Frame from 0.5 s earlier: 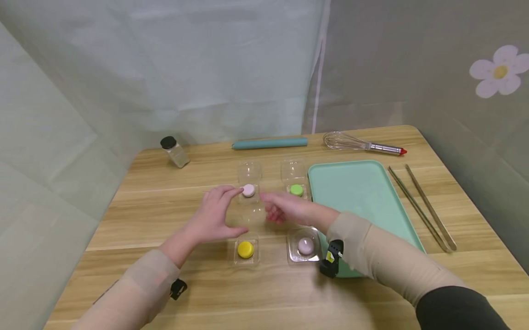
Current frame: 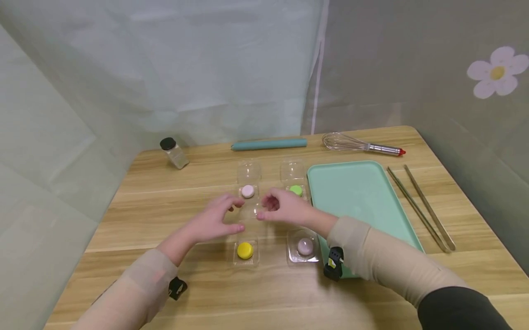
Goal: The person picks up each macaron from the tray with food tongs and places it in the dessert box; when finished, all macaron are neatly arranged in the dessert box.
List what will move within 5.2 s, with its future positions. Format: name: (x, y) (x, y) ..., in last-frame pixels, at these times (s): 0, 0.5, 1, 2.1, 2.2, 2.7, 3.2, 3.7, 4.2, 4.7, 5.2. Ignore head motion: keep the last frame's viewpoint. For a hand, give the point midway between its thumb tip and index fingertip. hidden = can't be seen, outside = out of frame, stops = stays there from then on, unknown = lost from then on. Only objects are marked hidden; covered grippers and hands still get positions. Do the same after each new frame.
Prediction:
clear plastic dome lid: (250, 214) (252, 219) (250, 224) (245, 239) (245, 240) (243, 246) stops
left hand: (235, 215) (238, 220) (238, 225) (233, 236) (232, 238) (231, 245) (230, 250) (229, 253) (229, 252) stops
right hand: (250, 211) (249, 217) (247, 221) (243, 237) (243, 238) (242, 247) (241, 252) (242, 254) (240, 250) (241, 246) (243, 230)

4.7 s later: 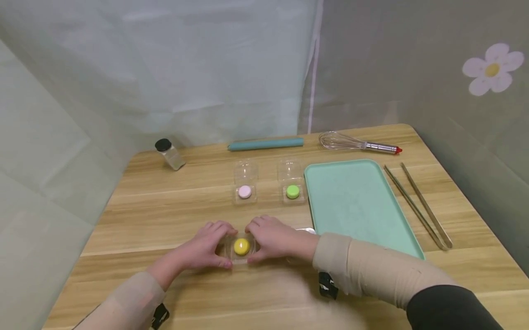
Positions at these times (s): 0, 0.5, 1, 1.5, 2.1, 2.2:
left hand: (226, 250) (224, 250) (226, 248) (234, 216) (256, 184) (258, 179)
right hand: (238, 247) (240, 231) (267, 201) (284, 184) (295, 173) (296, 172)

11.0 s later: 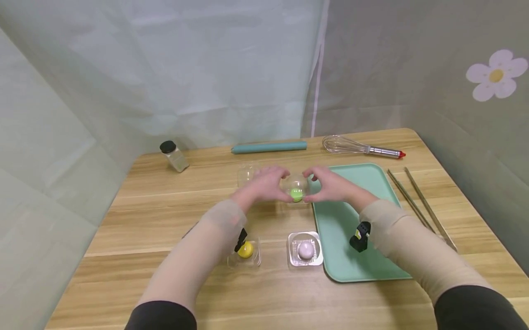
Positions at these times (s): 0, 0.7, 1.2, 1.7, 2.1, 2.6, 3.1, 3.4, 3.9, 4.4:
left hand: (283, 187) (282, 193) (282, 193) (282, 194) (281, 192) (279, 191) (279, 190) (270, 183) (239, 179) (233, 179)
right hand: (295, 188) (293, 194) (294, 195) (296, 197) (295, 195) (295, 190) (294, 190) (294, 185) (282, 177) (263, 176)

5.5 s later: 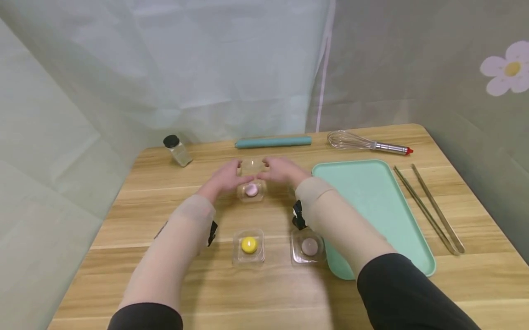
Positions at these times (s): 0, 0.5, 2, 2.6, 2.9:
right hand: (250, 168) (256, 164) (260, 173) (261, 170) (260, 168)

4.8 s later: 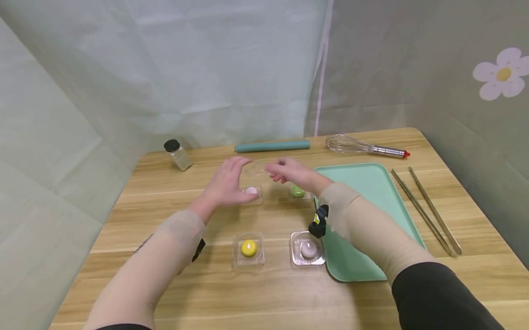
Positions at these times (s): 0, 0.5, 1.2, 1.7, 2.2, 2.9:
clear plastic dome lid: (257, 176) (258, 179) (251, 182) (249, 189) stops
left hand: (245, 178) (243, 177) (238, 183) (235, 190) (236, 192) (236, 194)
right hand: (258, 169) (257, 175) (250, 182) (245, 188) (247, 190) (247, 192)

